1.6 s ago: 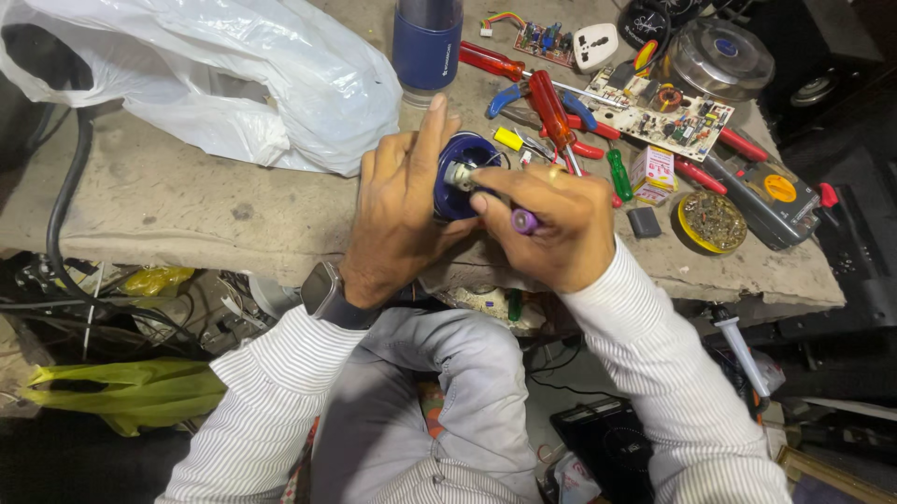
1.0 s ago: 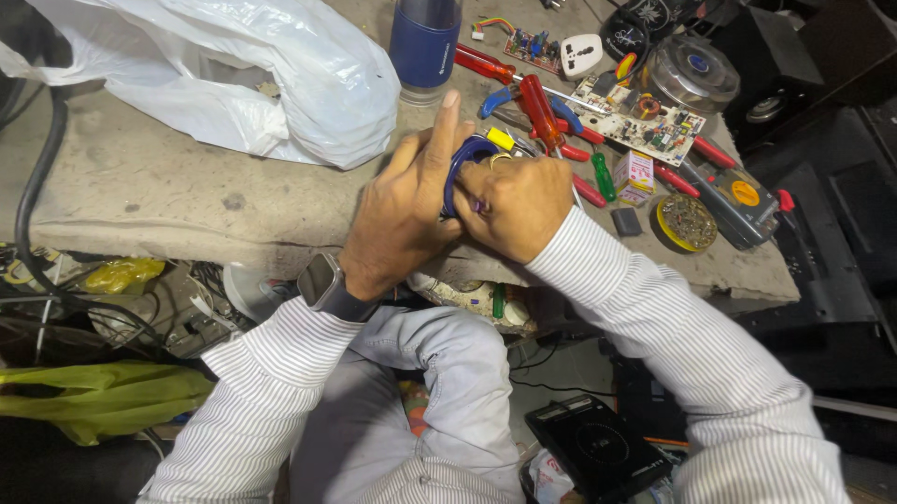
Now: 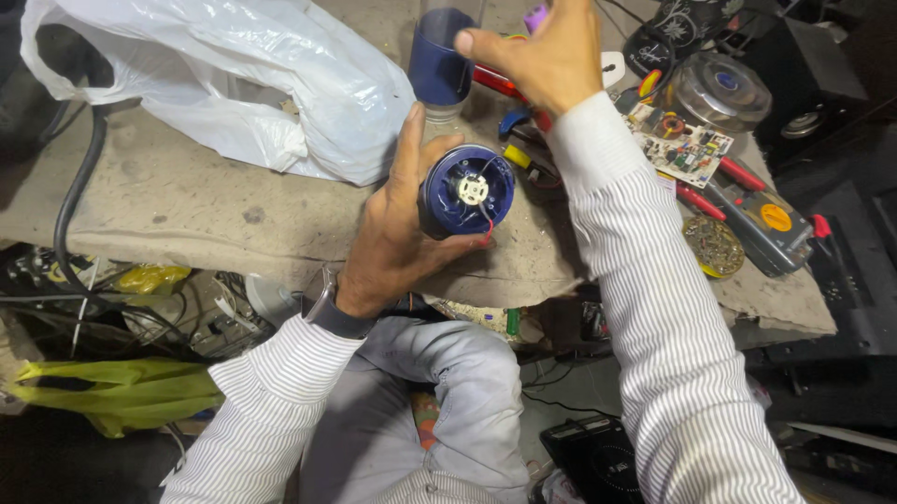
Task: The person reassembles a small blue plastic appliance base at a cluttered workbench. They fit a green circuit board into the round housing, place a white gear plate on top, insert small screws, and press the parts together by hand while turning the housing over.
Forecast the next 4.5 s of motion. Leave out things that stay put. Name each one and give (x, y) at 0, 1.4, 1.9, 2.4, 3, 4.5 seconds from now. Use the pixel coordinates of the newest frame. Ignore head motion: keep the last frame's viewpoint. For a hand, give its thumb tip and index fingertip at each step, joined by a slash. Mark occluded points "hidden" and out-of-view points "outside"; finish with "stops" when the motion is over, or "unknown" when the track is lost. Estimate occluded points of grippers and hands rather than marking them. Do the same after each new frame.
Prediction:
blue motor housing with wires: (468, 190) (418, 172) (396, 185) stops
purple cylindrical battery: (537, 18) (487, 62) (369, 117) (406, 123) (413, 147) (490, 169)
white plastic bag: (252, 81) (252, 81) (236, 82) (305, 85) (255, 95) (172, 113)
round blue base cover: hidden hidden hidden (366, 135) (346, 122) (495, 200)
left hand: (492, 243)/(412, 109) (468, 201)/(390, 118) (387, 208)/(385, 167) (353, 169)/(326, 128) (308, 188)/(287, 138) (206, 200)/(92, 142)
right hand: (461, 38)/outside (428, 67)/(462, 21) (326, 145)/(312, 106) (410, 137)/(359, 88) (370, 199)/(369, 129) (431, 180)/(449, 150)

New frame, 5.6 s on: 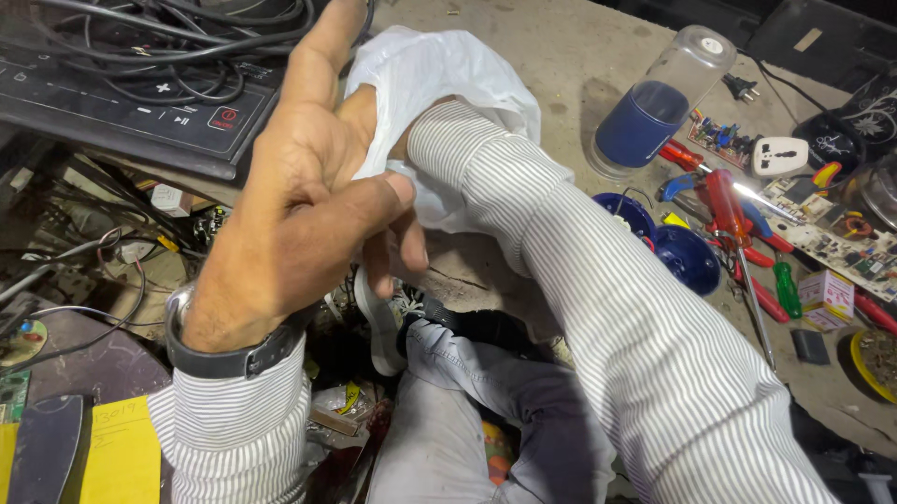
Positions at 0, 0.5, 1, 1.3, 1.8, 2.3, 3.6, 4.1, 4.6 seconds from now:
blue motor housing with wires: (622, 218) (622, 218) (622, 218) (622, 242) (574, 208) stops
white plastic bag: (442, 98) (412, 131) (515, 199) stops
round blue base cover: (684, 260) (684, 260) (684, 260) (684, 260) (684, 260) (753, 308) (715, 304) (712, 304) (699, 303)
green and white circuit board: hidden hidden (819, 257) (805, 279) (794, 287) (820, 323) (798, 292) (781, 292) (770, 313)
left hand: (392, 186)/outside (360, 105)/(333, 23) unknown
right hand: (399, 137)/(400, 118) (465, 152)/(470, 122) (850, 241)/(858, 227) (786, 295)/(842, 256) (802, 303)/(832, 290) (840, 356)/(863, 354) (824, 322)/(892, 299) (824, 322)/(845, 293) (789, 352)/(815, 373)

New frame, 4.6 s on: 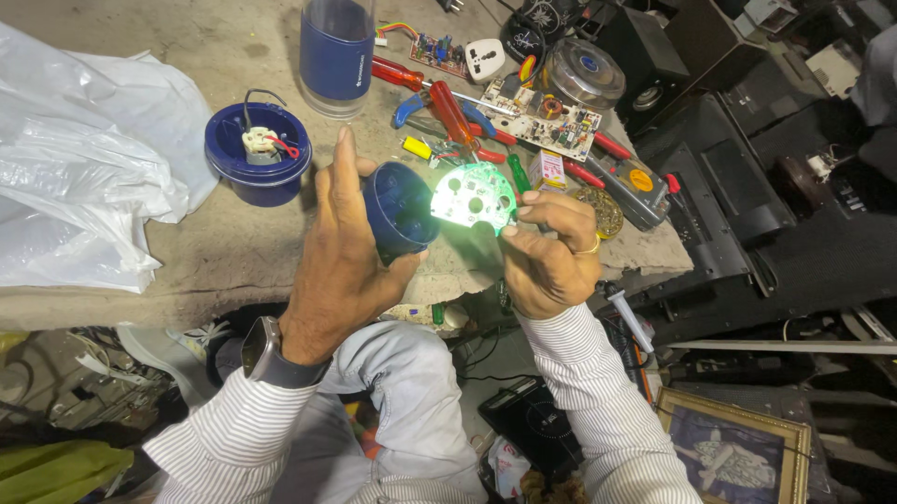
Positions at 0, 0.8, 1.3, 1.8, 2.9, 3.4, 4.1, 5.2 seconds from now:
round blue base cover: (399, 210) (402, 232) (400, 215) (396, 218) (399, 213) (401, 216) (375, 227) (351, 225)
green and white circuit board: (474, 197) (430, 218) (407, 205) (470, 175) (469, 208) (492, 196) (428, 187) (393, 228)
left hand: (416, 256)/(337, 130) (414, 277)/(389, 150) (415, 270)/(355, 130) (420, 265)/(348, 139) (403, 257)/(359, 153) (421, 248)/(391, 197) (330, 234)/(349, 195) (311, 226)/(309, 176)
right hand: (501, 226)/(513, 236) (465, 191)/(466, 184) (423, 237)/(437, 209) (499, 200)/(499, 191) (499, 189)/(485, 185) (526, 191)/(506, 182) (459, 188)/(443, 182) (424, 238)/(429, 219)

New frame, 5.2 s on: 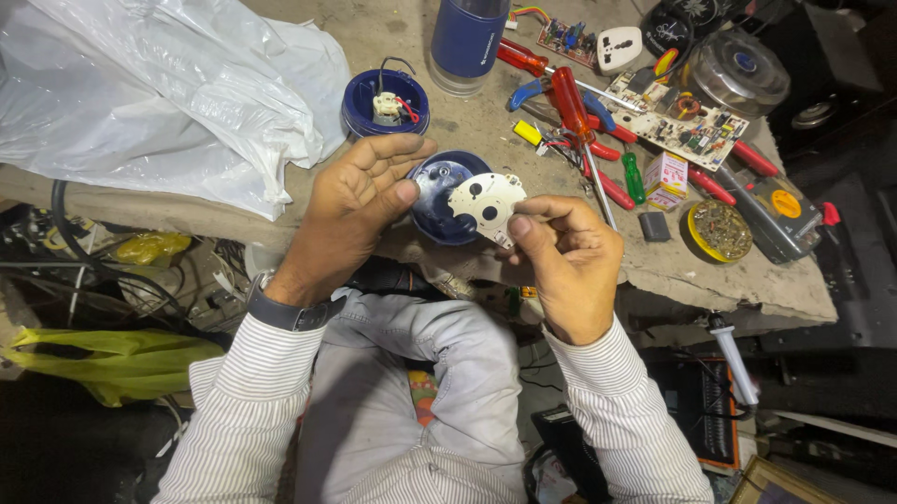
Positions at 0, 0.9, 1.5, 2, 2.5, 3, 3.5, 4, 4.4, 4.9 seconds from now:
green and white circuit board: (488, 206) (450, 206) (450, 204) (452, 211) (455, 202) (492, 190) (455, 213) (451, 216) (449, 216) (466, 201)
left hand: (413, 189)/(421, 143) (415, 181)/(433, 151) (417, 182)/(434, 153) (419, 186)/(434, 154) (418, 185)/(435, 154) (417, 186)/(430, 154) stops
right hand: (517, 220)/(526, 203) (479, 241)/(475, 221) (492, 248)/(474, 223) (496, 261)/(476, 233) (473, 247)/(485, 213) (529, 199)/(531, 188) (492, 218)/(496, 200) (482, 222)/(484, 211) (479, 238)/(485, 204) (501, 198)/(490, 170)

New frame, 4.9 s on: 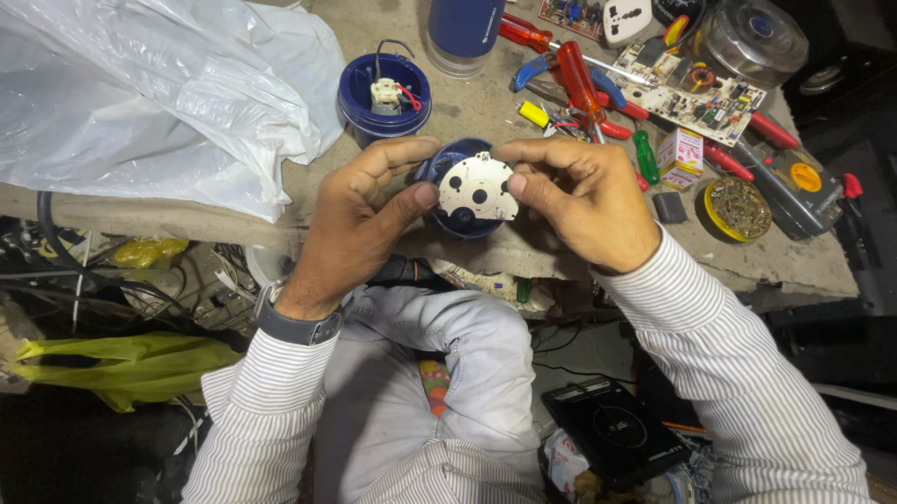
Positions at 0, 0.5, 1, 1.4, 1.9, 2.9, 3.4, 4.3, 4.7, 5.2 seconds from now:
green and white circuit board: (478, 190) (473, 189) (473, 185) (475, 180) (474, 183) (477, 189) (465, 190) (462, 184) (461, 193) (453, 192)
left hand: (432, 192)/(440, 148) (434, 191)/(437, 148) (437, 192)/(441, 149) (437, 193)/(441, 149) (433, 198)/(434, 147) (451, 231)/(445, 148) (453, 233)/(445, 145) (421, 216)/(434, 167) (414, 205)/(416, 196) (411, 200)/(413, 181)
right hand: (515, 186)/(502, 157) (514, 199)/(517, 129) (501, 207)/(507, 140) (500, 225)/(505, 170) (495, 228)/(512, 180) (500, 217)/(505, 189) (503, 219)/(492, 190) (452, 221)/(456, 172) (452, 214)/(470, 172) (453, 217)/(460, 185)

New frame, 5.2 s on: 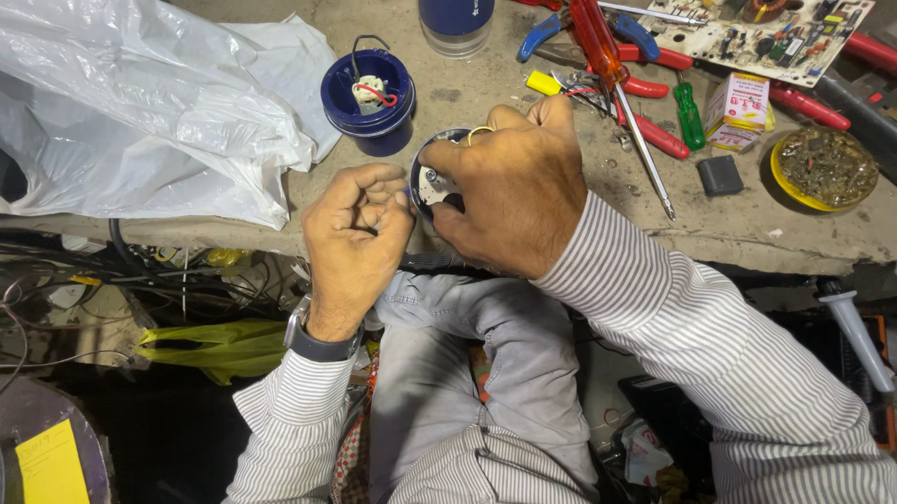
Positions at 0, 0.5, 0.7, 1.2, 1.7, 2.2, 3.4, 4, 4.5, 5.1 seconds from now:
round blue base cover: (443, 176) (460, 181) (451, 184) (464, 203) (463, 214) (483, 236) (476, 236) (475, 229) (452, 215) (459, 198)
green and white circuit board: (436, 183) (457, 180) (450, 183) (457, 203) (446, 212) (469, 226) (471, 237) (471, 231) (453, 216) (464, 191)
left hand: (400, 195)/(399, 176) (409, 218)/(414, 177) (418, 245)/(423, 204) (439, 255)/(433, 235) (446, 263)/(439, 233) (479, 286)/(454, 237) (484, 292)/(446, 211) (492, 296)/(436, 217) (476, 279)/(372, 161) (457, 278)/(379, 130)
right hand: (439, 209)/(442, 175) (513, 153)/(513, 110) (499, 188)/(485, 132) (491, 218)/(445, 167) (468, 224)/(442, 187) (490, 239)/(483, 193) (482, 290)/(490, 216) (507, 251)/(503, 206) (488, 235)/(492, 206) (496, 257)/(472, 223)

